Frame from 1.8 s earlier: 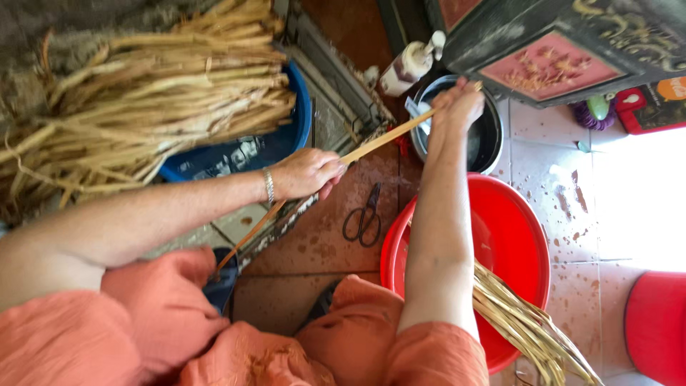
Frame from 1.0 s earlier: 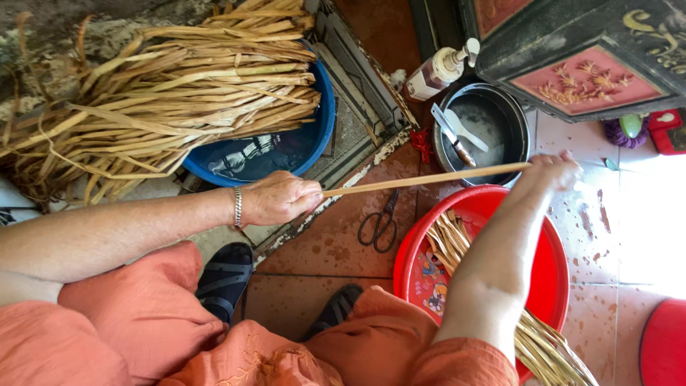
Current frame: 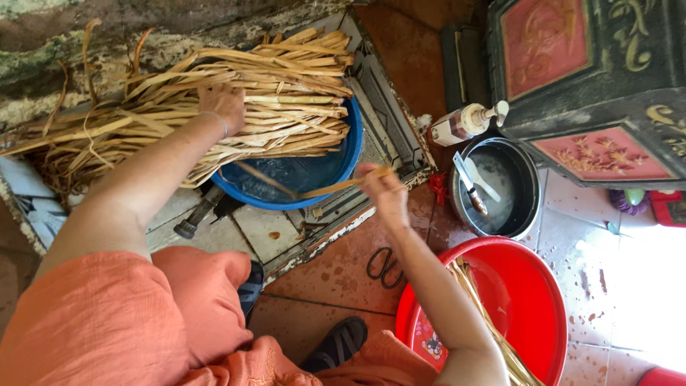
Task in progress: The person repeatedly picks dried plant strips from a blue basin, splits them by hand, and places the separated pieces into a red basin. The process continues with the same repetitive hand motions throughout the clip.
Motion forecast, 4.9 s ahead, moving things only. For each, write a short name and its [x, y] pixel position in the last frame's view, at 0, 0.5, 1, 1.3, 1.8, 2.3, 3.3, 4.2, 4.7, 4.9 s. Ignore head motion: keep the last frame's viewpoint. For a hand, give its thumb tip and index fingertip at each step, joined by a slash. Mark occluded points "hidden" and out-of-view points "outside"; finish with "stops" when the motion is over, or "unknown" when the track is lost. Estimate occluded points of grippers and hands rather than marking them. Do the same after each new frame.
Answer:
small bunch of dried plant strips: [327, 190] [327, 198] [365, 201] [360, 210] [388, 200] [452, 194] [464, 262] [350, 196] [331, 203] [324, 192]
left hand: [248, 110]/[247, 85] [301, 129]/[300, 130] [341, 203]/[343, 183] [398, 159]/[396, 173] [452, 170]/[443, 186] [442, 214]/[426, 219] [348, 245]/[334, 247] [275, 118]/[275, 113] [301, 125]/[302, 127] [305, 177]/[304, 176]
right hand: [368, 172]/[362, 167] [376, 145]/[361, 149] [397, 149]/[404, 152] [401, 154]/[384, 145] [487, 141]/[473, 135] [544, 168]/[542, 158] [631, 298]/[626, 285] [380, 155]/[365, 151] [364, 144]/[355, 147] [380, 153]/[370, 148]

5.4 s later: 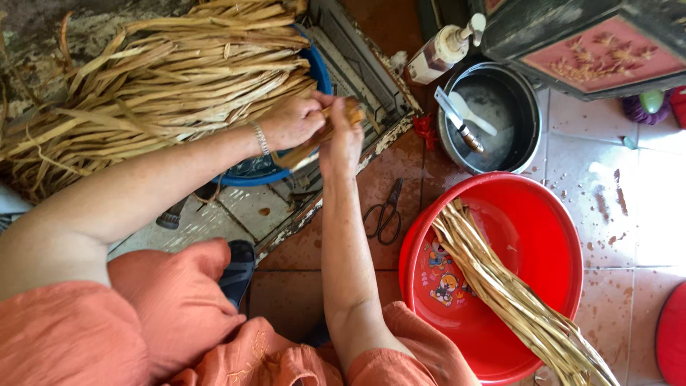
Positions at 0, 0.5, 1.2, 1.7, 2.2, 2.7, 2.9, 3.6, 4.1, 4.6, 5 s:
small bunch of dried plant strips: [302, 151] [352, 142] [442, 142] [340, 130] [304, 158] [302, 160] [300, 163] [356, 148] [384, 152] [413, 156] [423, 138]
left hand: [326, 116]/[324, 131] [309, 158]/[298, 164] [241, 172]/[241, 169] [210, 113]/[212, 100] [260, 119]/[260, 121] [318, 115]/[313, 130] [323, 111]/[324, 123] [332, 162]/[322, 174] [318, 170]/[306, 175] [281, 163]/[271, 165] [245, 144]/[252, 112]
right hand: [341, 104]/[327, 102] [467, 121]/[460, 128] [609, 148]/[594, 138] [411, 84]/[389, 94] [342, 102]/[337, 100] [324, 105]/[321, 99] [328, 103]/[316, 96] [432, 126]/[430, 124] [514, 136]/[510, 129] [583, 156]/[582, 151] [615, 102]/[602, 101]

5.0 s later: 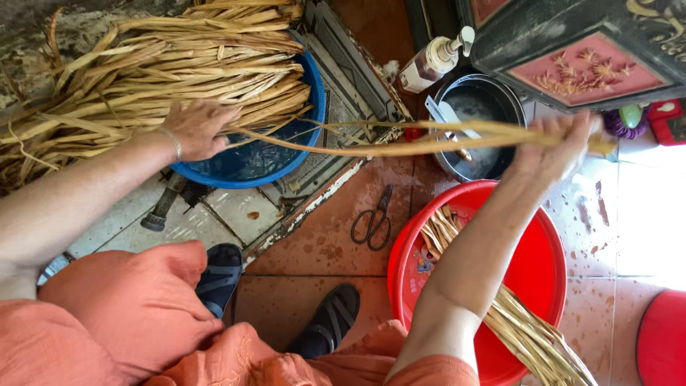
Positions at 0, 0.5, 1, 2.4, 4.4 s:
small bunch of dried plant strips: [413, 145] [408, 71] [302, 114] [307, 100] [392, 173]
left hand: [237, 144]/[244, 114] [334, 119]/[334, 117] [249, 149]/[233, 113] [250, 135]/[254, 106] unknown
right hand: [594, 115]/[583, 113] [654, 2]/outside [345, 60]/[351, 62] [315, 64]/[322, 71] [507, 272]/[507, 282]

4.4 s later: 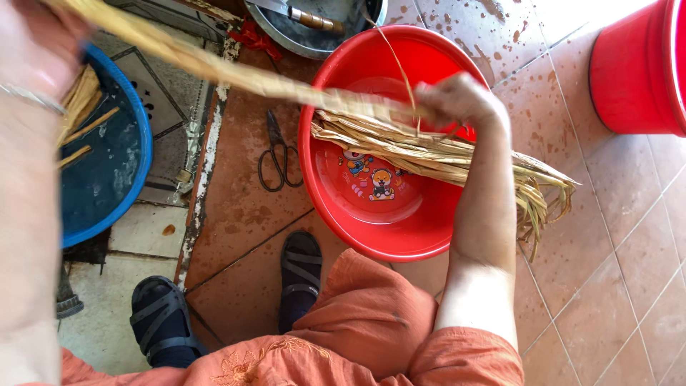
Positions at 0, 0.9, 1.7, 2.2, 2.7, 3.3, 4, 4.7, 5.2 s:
small bunch of dried plant strips: [241, 75] [275, 146] [130, 117] [73, 121] [150, 76] [435, 150] hidden hidden hidden
right hand: [416, 99]/[425, 109] [284, 71]/[285, 66] [188, 115]/[198, 113] [231, 125]/[233, 122] [335, 77]/[333, 69] [532, 172]/[539, 172] [516, 72]/[515, 56] [184, 111]/[177, 104] [127, 81]/[119, 86]

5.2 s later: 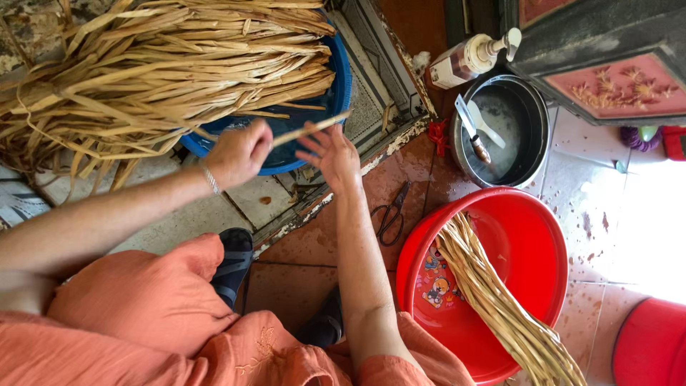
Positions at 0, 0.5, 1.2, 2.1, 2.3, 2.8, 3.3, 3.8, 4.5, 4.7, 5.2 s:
small bunch of dried plant strips: [284, 138] [308, 132] [338, 155] [389, 174] [389, 169] [297, 131] [291, 145] [276, 144] [296, 142] [304, 153] [329, 164]
left hand: [275, 140]/[269, 141] [319, 135]/[318, 138] [317, 166]/[307, 164] [258, 180]/[245, 180] [236, 173]/[223, 177] [184, 61]/[183, 41] [231, 118]/[234, 121] [265, 142]/[276, 139] [291, 141]/[283, 162] [296, 159]/[286, 170] [290, 181]/[278, 180]
right hand: [340, 126]/[325, 119] [323, 124]/[308, 119] [446, 131]/[443, 128] [604, 171]/[600, 158] [619, 162]/[612, 147] [344, 106]/[334, 99] [312, 107]/[298, 103] [303, 112]/[302, 115] [317, 127]/[306, 123] [360, 123]/[352, 125] [463, 150]/[449, 142]

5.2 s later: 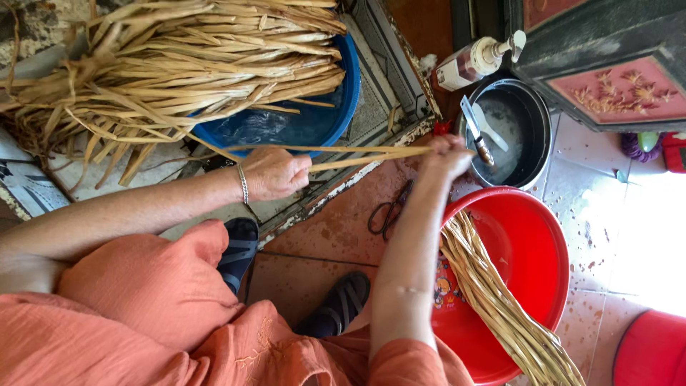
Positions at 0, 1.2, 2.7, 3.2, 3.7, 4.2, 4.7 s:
small bunch of dried plant strips: [343, 160] [423, 168] [299, 170] [304, 167] [296, 173] [306, 180] [318, 184]
large pile of dried plant strips: [188, 64] [188, 64] [184, 46] [196, 65] [203, 76] [193, 54] [199, 62]
left hand: [307, 174]/[295, 173] [235, 163]/[240, 157] outside [232, 67]/[225, 67] [237, 159]/[239, 84] [193, 83]/[230, 44] [257, 40]/[224, 3]
right hand: [472, 152]/[459, 143] outside [321, 114]/[316, 114] [330, 107]/[322, 107] [331, 117]/[319, 117] [345, 129]/[335, 129] [330, 130]/[342, 132]

